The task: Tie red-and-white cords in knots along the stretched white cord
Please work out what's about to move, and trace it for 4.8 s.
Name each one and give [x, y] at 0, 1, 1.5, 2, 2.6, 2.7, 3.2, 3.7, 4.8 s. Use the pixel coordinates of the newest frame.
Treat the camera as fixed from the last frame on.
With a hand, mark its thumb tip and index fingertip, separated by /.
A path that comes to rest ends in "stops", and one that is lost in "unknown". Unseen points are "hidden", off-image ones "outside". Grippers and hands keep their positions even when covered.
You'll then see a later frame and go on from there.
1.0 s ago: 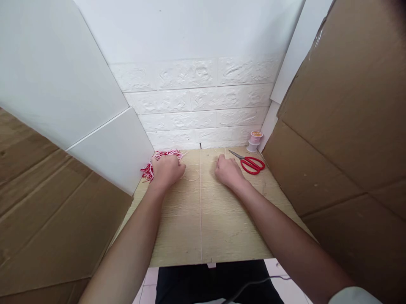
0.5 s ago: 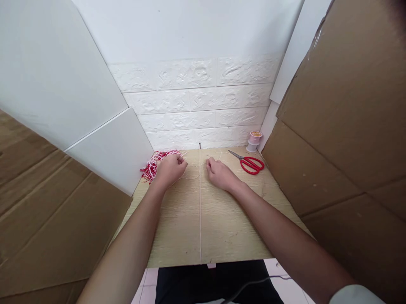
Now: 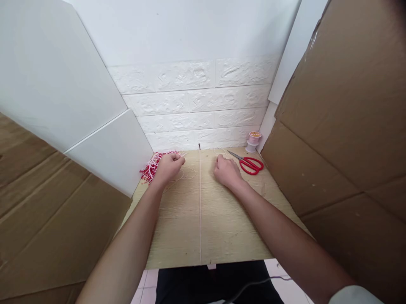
thin pale peach cord: [185, 177] [185, 177] [186, 178] [192, 172] [202, 166] [202, 166] [201, 166] [202, 167] [204, 169]
left hand: [184, 162]/[182, 166] [189, 162]/[191, 158] [183, 180]/[184, 180] [192, 165]/[191, 167] [201, 167]/[201, 166] [201, 167]/[201, 166] [200, 167]/[198, 166] [201, 168]/[203, 167] [202, 170]/[201, 173]
right hand: [218, 164]/[219, 164] [213, 163]/[214, 165] [213, 158]/[214, 162] [206, 160]/[207, 161] [205, 163]/[204, 163] [204, 164]/[204, 163] [203, 166]/[203, 167] [202, 167]/[202, 170] [203, 168]/[206, 172]

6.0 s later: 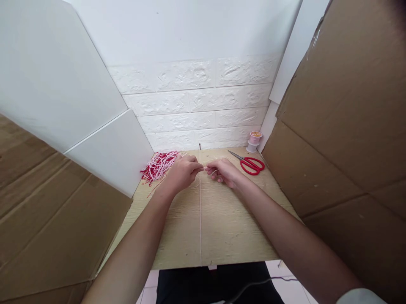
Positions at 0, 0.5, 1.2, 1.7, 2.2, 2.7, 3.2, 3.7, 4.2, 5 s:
right hand: [207, 167]/[206, 170] [205, 168]/[206, 171] [205, 169]/[206, 171] [203, 169]/[206, 174] [205, 168]/[209, 171] [205, 166]/[210, 170] [204, 166]/[210, 169] [204, 165]/[209, 169] [205, 161]/[211, 166] [221, 153]/[226, 165]

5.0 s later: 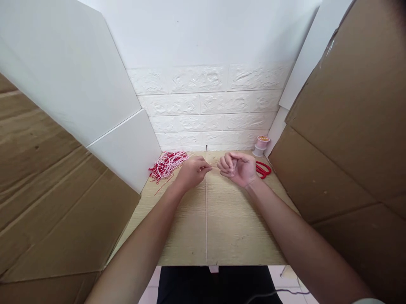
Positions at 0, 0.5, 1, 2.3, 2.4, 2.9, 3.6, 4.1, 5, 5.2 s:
thin pale peach cord: [217, 169] [215, 174] [216, 176] [209, 177] [209, 177] [211, 177] [226, 170] [221, 179] [221, 185] [217, 184]
right hand: [231, 154]/[235, 166] [212, 164]/[213, 172] [213, 169]/[213, 171] [207, 168]/[210, 171] [207, 169]/[210, 172] [209, 170]/[211, 173] [238, 166]/[240, 176] [210, 167]/[214, 172] [218, 181]/[216, 184] [218, 164]/[218, 178]

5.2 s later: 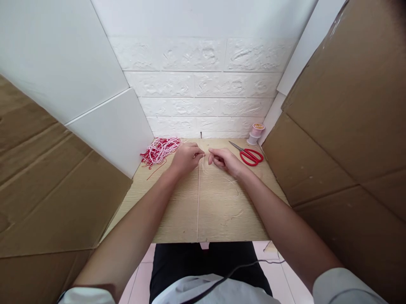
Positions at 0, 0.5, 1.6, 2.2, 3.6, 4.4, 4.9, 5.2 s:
right hand: [210, 150]/[209, 164] [206, 158]/[207, 161] [200, 154]/[203, 159] [208, 155]/[208, 158] [201, 158]/[203, 161] [205, 155]/[204, 160] stops

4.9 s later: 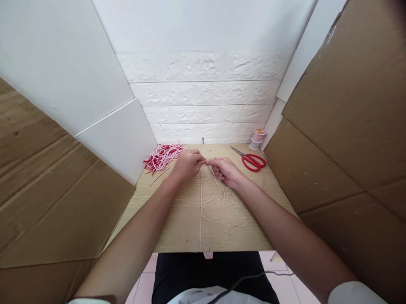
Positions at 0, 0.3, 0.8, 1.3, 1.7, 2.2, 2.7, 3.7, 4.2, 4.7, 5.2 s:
left hand: [204, 161]/[206, 163] [205, 162]/[205, 163] [205, 164]/[205, 165] [201, 158]/[199, 162] [207, 161]/[206, 165] [205, 164]/[203, 167] [205, 165]/[200, 169] [202, 163]/[200, 165] [201, 160]/[200, 162] [203, 162]/[203, 162] [204, 163]/[206, 162]

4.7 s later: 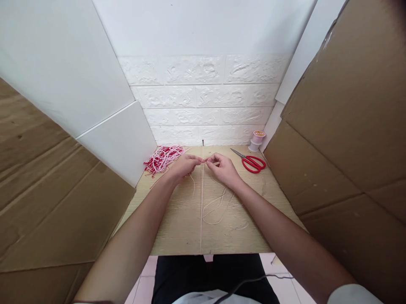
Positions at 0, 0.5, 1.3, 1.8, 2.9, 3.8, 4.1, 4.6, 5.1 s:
thin pale peach cord: [214, 181] [214, 181] [213, 180] [212, 178] [208, 176] stops
left hand: [203, 164]/[204, 164] [204, 164]/[206, 164] [208, 164]/[206, 167] [207, 162]/[205, 167] [204, 162]/[203, 167] [203, 163]/[202, 167] [204, 164]/[202, 168] [204, 165]/[198, 170] [205, 163]/[203, 168]

